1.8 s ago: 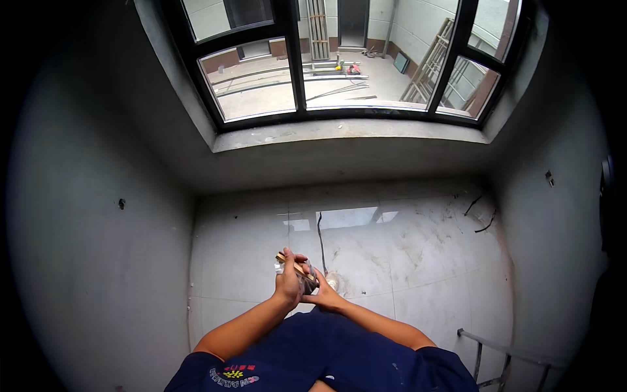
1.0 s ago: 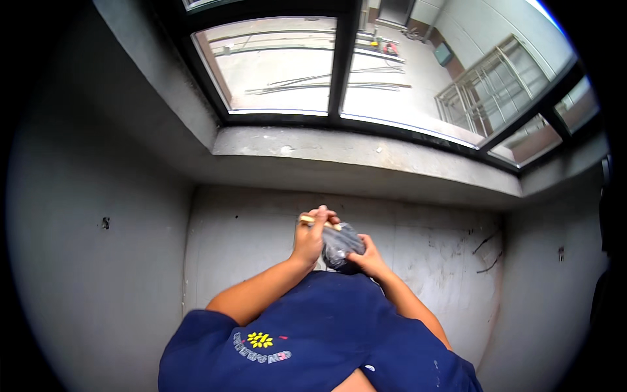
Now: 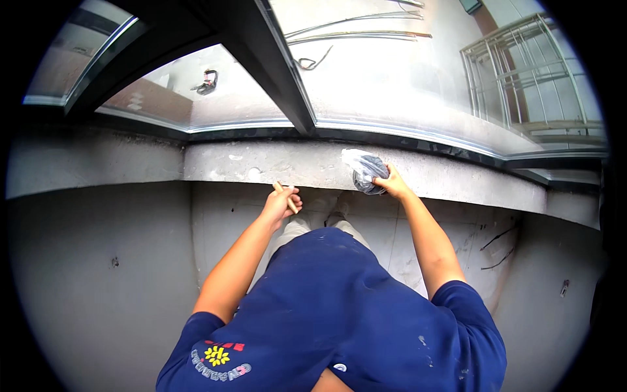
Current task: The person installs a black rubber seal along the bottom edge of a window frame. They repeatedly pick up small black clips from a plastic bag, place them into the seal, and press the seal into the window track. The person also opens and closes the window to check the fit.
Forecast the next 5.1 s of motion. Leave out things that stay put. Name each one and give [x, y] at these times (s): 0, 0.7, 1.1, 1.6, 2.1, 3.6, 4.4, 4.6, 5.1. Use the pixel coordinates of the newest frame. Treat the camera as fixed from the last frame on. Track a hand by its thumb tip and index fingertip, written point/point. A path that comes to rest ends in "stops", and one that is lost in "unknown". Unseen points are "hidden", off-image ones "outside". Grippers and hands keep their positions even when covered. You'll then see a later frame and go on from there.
clear plastic bag of black clips: [366, 171] [351, 170] [347, 160] [345, 158] [345, 153] [348, 165] stops
flat wooden stick: [286, 197] [289, 183] stops
handful of small black clips: hidden hidden hidden hidden hidden [356, 172] [308, 158] [303, 154] [303, 154]
small black clip: hidden hidden hidden hidden hidden hidden hidden [321, 157] [314, 168]
left hand: [293, 186]/[297, 189] [333, 161]/[334, 163] [345, 166]/[339, 168] [329, 163]/[327, 163] [338, 165]/[337, 167] [304, 200]/[305, 202] [254, 216]/[255, 216] [240, 204]/[242, 205] [205, 153]/[214, 155]
right hand: [372, 179]/[379, 165] [361, 176]/[362, 165] [365, 177]/[366, 167] [364, 164]/[368, 160] [348, 168]/[348, 162] [357, 173]/[356, 172] [316, 159]/[315, 155] [321, 159]/[322, 156] [315, 169]/[317, 170]

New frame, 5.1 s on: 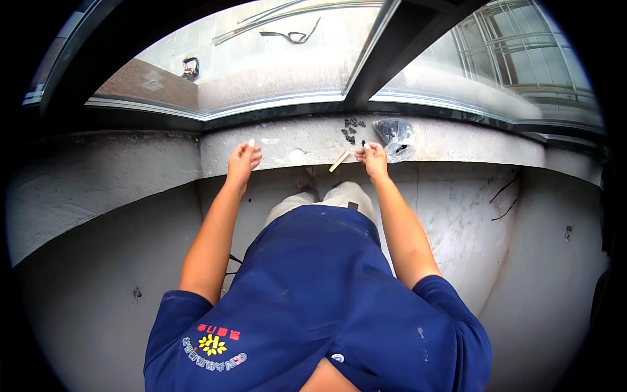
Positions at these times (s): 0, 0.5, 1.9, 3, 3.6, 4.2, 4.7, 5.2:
flat wooden stick: [339, 161] [339, 161] [339, 161] [339, 161] [339, 161] [324, 147] [277, 116] [273, 113]
small black clip: [363, 143] [383, 180] [276, 124] [278, 112] [291, 112] hidden hidden hidden
left hand: [248, 139]/[252, 141] [214, 86]/[240, 93] [111, 236]/[106, 230] [35, 243]/[33, 232] [33, 239]/[29, 227] [31, 236]/[29, 227] [31, 236]/[30, 224] [219, 136]/[219, 134]
right hand: [366, 144]/[365, 144] [384, 178]/[383, 179] [277, 121]/[279, 120] [281, 111]/[279, 110] [292, 115]/[294, 117] [323, 145]/[332, 146] [278, 115]/[279, 123] [273, 110]/[273, 121]

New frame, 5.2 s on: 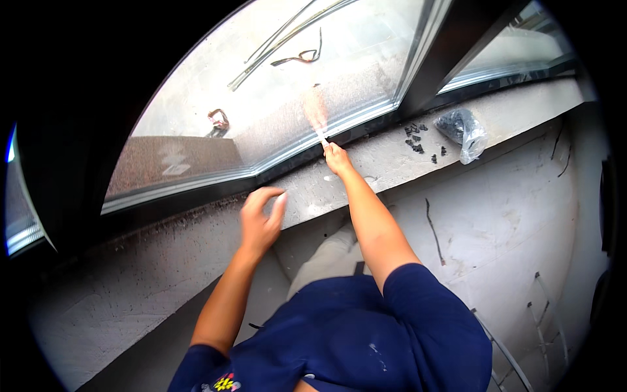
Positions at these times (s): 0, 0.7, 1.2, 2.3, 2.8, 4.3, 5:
left hand: [279, 197]/[279, 194] [321, 143]/[319, 147] [329, 144]/[325, 144] [328, 143]/[322, 144] [326, 143]/[322, 144] [330, 141]/[326, 143] [323, 142]/[321, 144]

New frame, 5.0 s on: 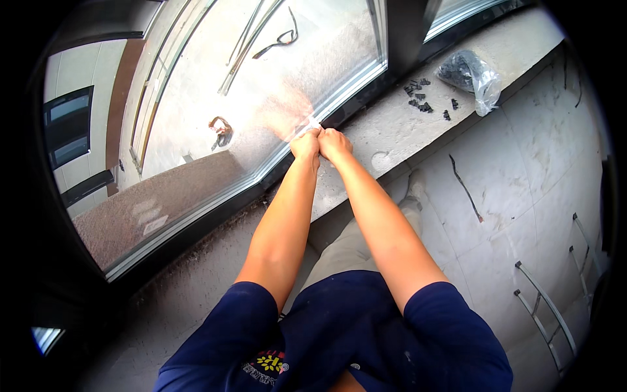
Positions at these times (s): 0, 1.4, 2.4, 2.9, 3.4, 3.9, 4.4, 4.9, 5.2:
flat wooden stick: [318, 128] [320, 132] [323, 125] [325, 129] [389, 176] [442, 189] [445, 116] [440, 112] [439, 106]
left hand: [318, 127]/[317, 129] [321, 129]/[321, 135] [325, 125]/[326, 129] [328, 125]/[325, 135] [341, 152]/[317, 125] [326, 178]/[319, 177] [308, 234]/[301, 236] [354, 230]/[346, 227] [352, 241]/[343, 238]
right hand: [321, 128]/[326, 138] [324, 131]/[325, 142] [323, 127]/[326, 133] [323, 132]/[328, 134] [385, 175]/[393, 183] [438, 191]/[440, 190] [443, 120]/[450, 116] [439, 116]/[444, 114] [436, 106]/[442, 106]

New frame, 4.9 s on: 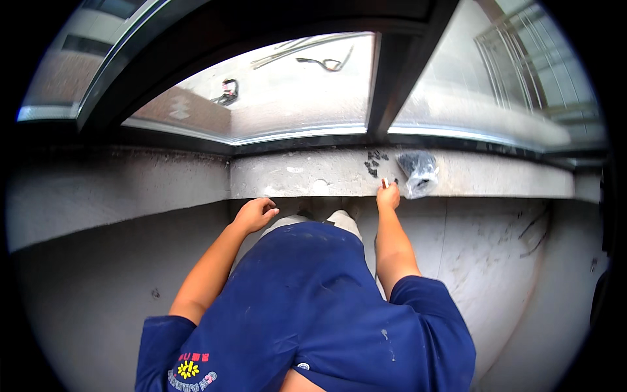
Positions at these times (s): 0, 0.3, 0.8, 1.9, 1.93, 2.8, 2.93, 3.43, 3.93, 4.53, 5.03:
flat wooden stick: [386, 184] [388, 180] [389, 180] [265, 103] [260, 101] [217, 83] [216, 84] hidden hidden [231, 99] [207, 84]
left hand: [275, 212]/[272, 209] [269, 220]/[265, 216] [265, 204]/[261, 199] [197, 91]/[199, 86] [196, 91]/[200, 87] [196, 93]/[199, 89] [197, 93]/[199, 89] [200, 100]/[196, 89] [198, 99]/[198, 92] [175, 119]/[173, 114] [72, 115]/[72, 109]
right hand: [383, 186]/[388, 187] [386, 179]/[390, 182] [384, 182]/[388, 180] [237, 100]/[245, 95] [230, 96]/[237, 92] [207, 71]/[209, 83] [207, 72]/[209, 88] [212, 82]/[209, 85] [212, 81]/[211, 89] [220, 99]/[224, 99] [201, 90]/[204, 101]

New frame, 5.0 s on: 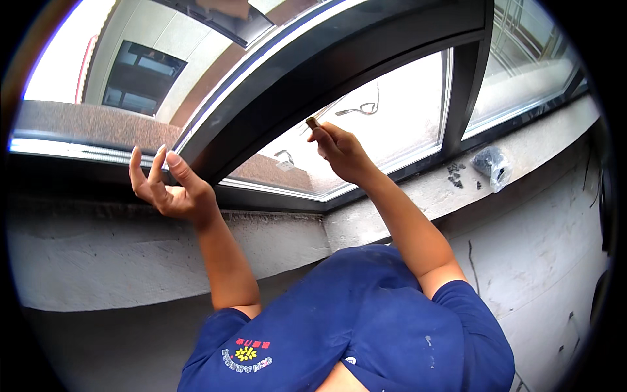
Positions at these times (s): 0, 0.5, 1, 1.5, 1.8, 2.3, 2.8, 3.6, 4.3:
flat wooden stick: [315, 126] [308, 130] [301, 132] [300, 126] [305, 124] [306, 116] [344, 168] [427, 168] [449, 178]
black-framed window sash: [167, 64] [205, 30] [206, 33] [193, 5] [189, 9] [171, 19] [208, 39] outside [211, 4]
left hand: [171, 155]/[169, 149] [257, 136]/[217, 124] [258, 139]/[203, 127] [253, 139]/[197, 127] [257, 140]/[199, 126] [256, 133]/[203, 124] [299, 113]/[280, 78] [301, 97]/[323, 62] [291, 105]/[316, 65]
right hand: [315, 130]/[314, 145] [307, 128]/[310, 146] [298, 132]/[301, 144] [302, 128]/[297, 144] [302, 125]/[303, 139] [306, 119]/[314, 135] [349, 167]/[342, 171] [427, 168]/[433, 180] [448, 182]/[447, 179]

